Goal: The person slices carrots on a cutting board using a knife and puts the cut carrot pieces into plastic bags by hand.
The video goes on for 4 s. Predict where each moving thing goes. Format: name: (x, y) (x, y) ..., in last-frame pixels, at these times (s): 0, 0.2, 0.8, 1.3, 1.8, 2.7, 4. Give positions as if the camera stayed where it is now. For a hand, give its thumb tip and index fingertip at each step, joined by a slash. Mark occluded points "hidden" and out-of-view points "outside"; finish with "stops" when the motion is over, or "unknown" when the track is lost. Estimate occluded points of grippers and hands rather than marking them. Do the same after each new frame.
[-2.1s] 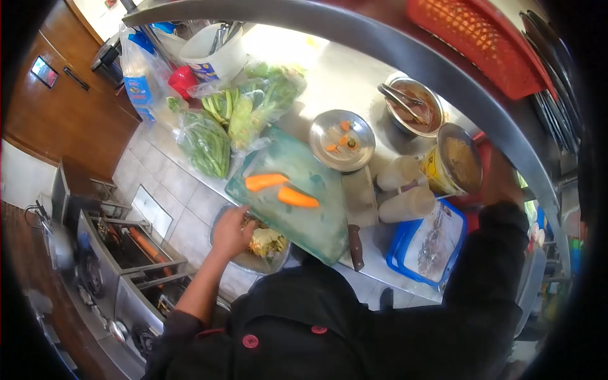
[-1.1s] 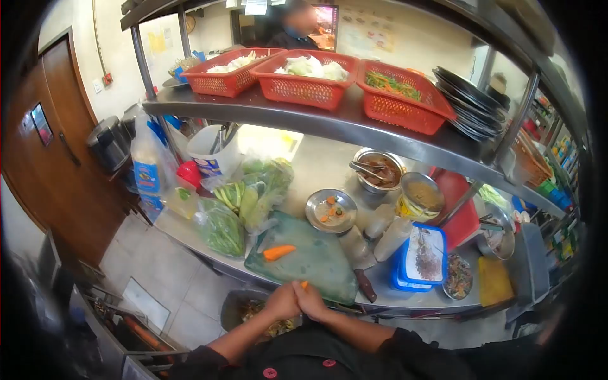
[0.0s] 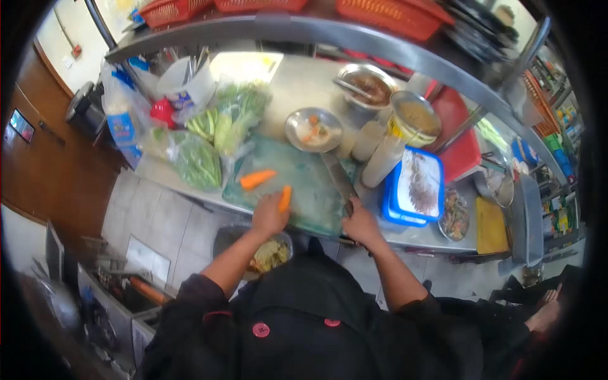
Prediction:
cleaver with brown handle: (342, 182) (335, 197) (311, 197) (307, 200) (303, 194) (303, 193) (297, 190)
peeled carrot piece: (285, 199) (284, 199) (295, 199) (298, 201) (297, 202) (296, 205) (297, 215)
left hand: (287, 207)/(279, 190) (288, 205)/(279, 191) (295, 199)/(290, 190) (296, 198)/(293, 190) (296, 198)/(292, 192) (295, 197)/(291, 196) (296, 199)/(294, 197)
right hand: (347, 216)/(351, 202) (343, 226)/(346, 210) (329, 223)/(334, 218) (327, 229)/(329, 224) (324, 221)/(328, 218) (327, 218)/(328, 214) (321, 212)/(322, 206)

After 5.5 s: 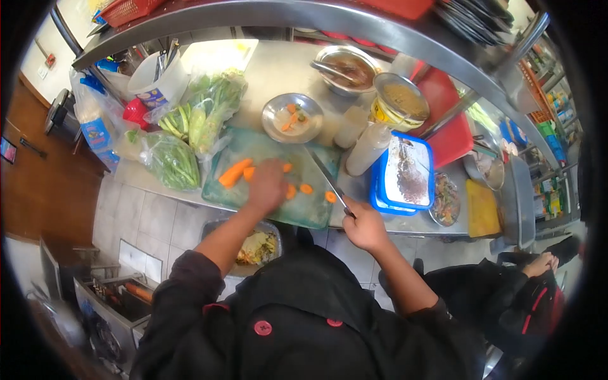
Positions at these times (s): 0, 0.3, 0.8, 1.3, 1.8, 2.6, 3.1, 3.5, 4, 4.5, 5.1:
peeled carrot piece: (250, 174) (257, 155) stops
first handful of carrot slices: (300, 188) (317, 195) hidden hidden hidden hidden (253, 190) (249, 187) (283, 202) (292, 192) (289, 139)
small clear plastic bag: hidden hidden hidden hidden hidden (362, 60) (280, 195) (289, 187) (286, 201) (289, 197) (274, 124)
left hand: (289, 181)/(283, 161) (333, 202)/(319, 175) (308, 197)/(307, 191) (297, 205)/(297, 202) (290, 205)/(295, 196) (285, 205)/(288, 194) (261, 191)/(263, 184) (253, 183)/(252, 170) (286, 194)/(290, 194) (295, 178)/(295, 178) (265, 94)/(238, 86)
right hand: (347, 215)/(344, 195) (350, 221)/(348, 202) (337, 211)/(333, 198) (390, 127)/(390, 123) (403, 39)/(405, 38) (371, 65)/(369, 61) (308, 222)/(306, 215) (293, 193)/(291, 198) (292, 204)/(295, 210) (293, 197)/(287, 204) (322, 196)/(322, 197)

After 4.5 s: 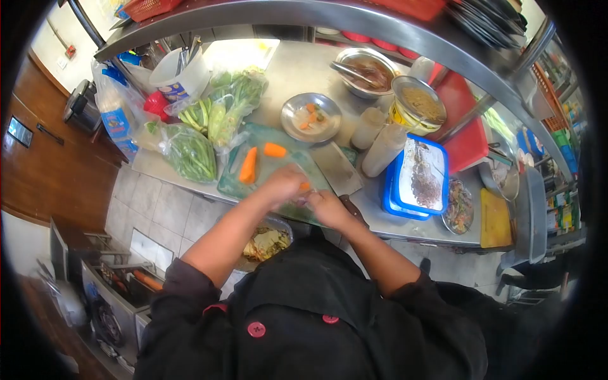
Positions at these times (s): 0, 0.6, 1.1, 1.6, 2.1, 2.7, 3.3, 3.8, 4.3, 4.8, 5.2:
cleaver with brown handle: (337, 171) (338, 169) (336, 173) (337, 176) (311, 189) (309, 191) (305, 184) (303, 188) (301, 186) (298, 179) (294, 183)
peeled carrot piece: (275, 150) (275, 150) (275, 150) (291, 174) (296, 186) (296, 187) (295, 189) stops
first handful of carrot slices: (305, 187) (301, 138) (268, 103) hidden hidden hidden hidden hidden hidden hidden hidden
small clear plastic bag: (302, 193) (297, 113) (272, 79) (270, 104) stops
left hand: (309, 174)/(310, 175) (283, 90)/(258, 82) (258, 89)/(250, 67) (286, 180)/(288, 166) (291, 190)/(294, 181) (291, 192)/(295, 180) (290, 191)/(293, 181) stops
right hand: (307, 193)/(300, 200) (336, 194)/(336, 196) (350, 216)/(354, 203) (339, 213)/(344, 202) (331, 218)/(334, 211) (330, 224)/(332, 217) (327, 212)/(329, 207) (325, 218)/(328, 212) (327, 215)/(329, 209) (322, 204)/(323, 198) (318, 210)/(319, 204)

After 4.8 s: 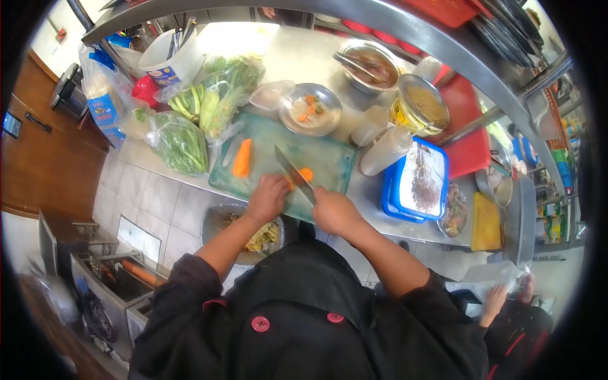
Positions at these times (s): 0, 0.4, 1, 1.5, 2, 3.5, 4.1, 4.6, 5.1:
cleaver with brown handle: (295, 176) (291, 180) (297, 185) (294, 173) (339, 187) (339, 174) stops
peeled carrot piece: (290, 185) (286, 185) (289, 187) (284, 183) (260, 137) stops
second handful of carrot slices: (305, 175) (305, 175) (305, 175) (305, 175) (307, 177) (284, 175) (257, 179) (272, 175) (299, 192)
left hand: (285, 189)/(287, 181) (285, 189)/(287, 181) (286, 188)/(286, 181) (285, 186)/(284, 175) (305, 187)/(304, 166) (289, 180)/(280, 166) (251, 171)/(260, 162) (251, 153)/(280, 155) (292, 172)/(302, 168)
right hand: (321, 205)/(322, 198) (316, 211)/(317, 205) (326, 217)/(327, 210) (315, 200)/(317, 193) (350, 219)/(353, 211) (347, 209)/(355, 191) (301, 178)/(305, 168) (308, 168)/(299, 169) (302, 166)/(286, 170)

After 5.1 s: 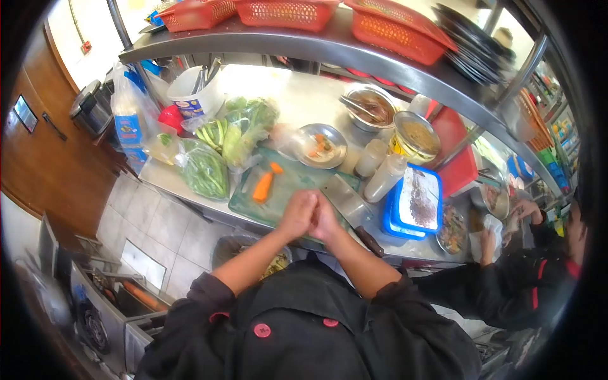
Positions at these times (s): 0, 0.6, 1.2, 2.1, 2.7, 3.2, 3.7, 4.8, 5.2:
second handful of carrot slices: (314, 210) (349, 226) (457, 204) (399, 200) (328, 216) (347, 215) (351, 216) (314, 204) (308, 210)
small clear plastic bag: hidden hidden hidden (356, 125) (259, 192) (296, 173) (305, 178) (285, 188) (289, 196)
left hand: (307, 192)/(315, 191) (359, 134)/(354, 129) (421, 88)/(416, 84) (308, 87)/(319, 84) (238, 154)/(249, 152) (284, 147)/(289, 146) (305, 202)/(307, 179) (301, 196)/(301, 200) (298, 202)/(296, 207)
right hand: (315, 189)/(301, 193) (355, 211)/(342, 209) (467, 212)/(456, 194) (406, 189)/(394, 177) (346, 196)/(325, 189) (364, 202)/(346, 192) (355, 208)/(345, 201) (318, 190)/(311, 187) (317, 197)/(310, 196)

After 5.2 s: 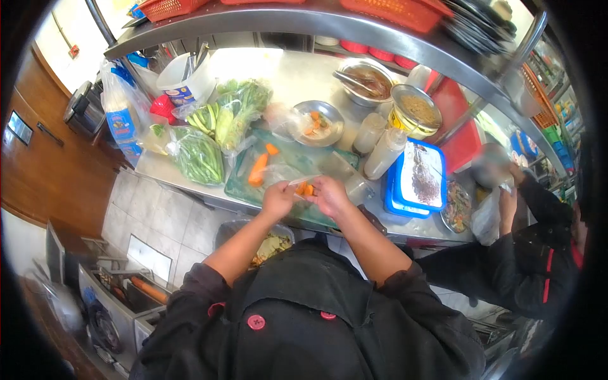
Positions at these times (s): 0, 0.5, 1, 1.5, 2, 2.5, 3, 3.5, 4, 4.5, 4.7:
cleaver with brown handle: (349, 180) (349, 180) (349, 180) (344, 181) (344, 184) (316, 191) (312, 198) (305, 195) (308, 190) (312, 196) (311, 196)
peeled carrot piece: (272, 149) (272, 149) (272, 149) (272, 149) (299, 183) (301, 189) stops
second handful of carrot slices: (305, 190) (317, 170) (330, 147) hidden hidden hidden hidden hidden hidden hidden hidden
small clear plastic bag: (285, 177) (312, 160) (323, 130) (284, 111) (287, 117) stops
left hand: (294, 183)/(293, 188) (306, 153)/(307, 144) (317, 92)/(309, 96) (272, 123)/(265, 109) (297, 189)/(296, 173) (300, 191)/(297, 185) stops
right hand: (314, 176)/(307, 175) (322, 163)/(327, 149) (364, 173)/(366, 162) (366, 216)/(366, 204) (352, 218)/(357, 207) (328, 221)/(335, 212) (327, 225)/(334, 221) (327, 224)/(330, 221) (326, 213)/(328, 211) (332, 222)/(337, 221) (330, 222)/(335, 220)

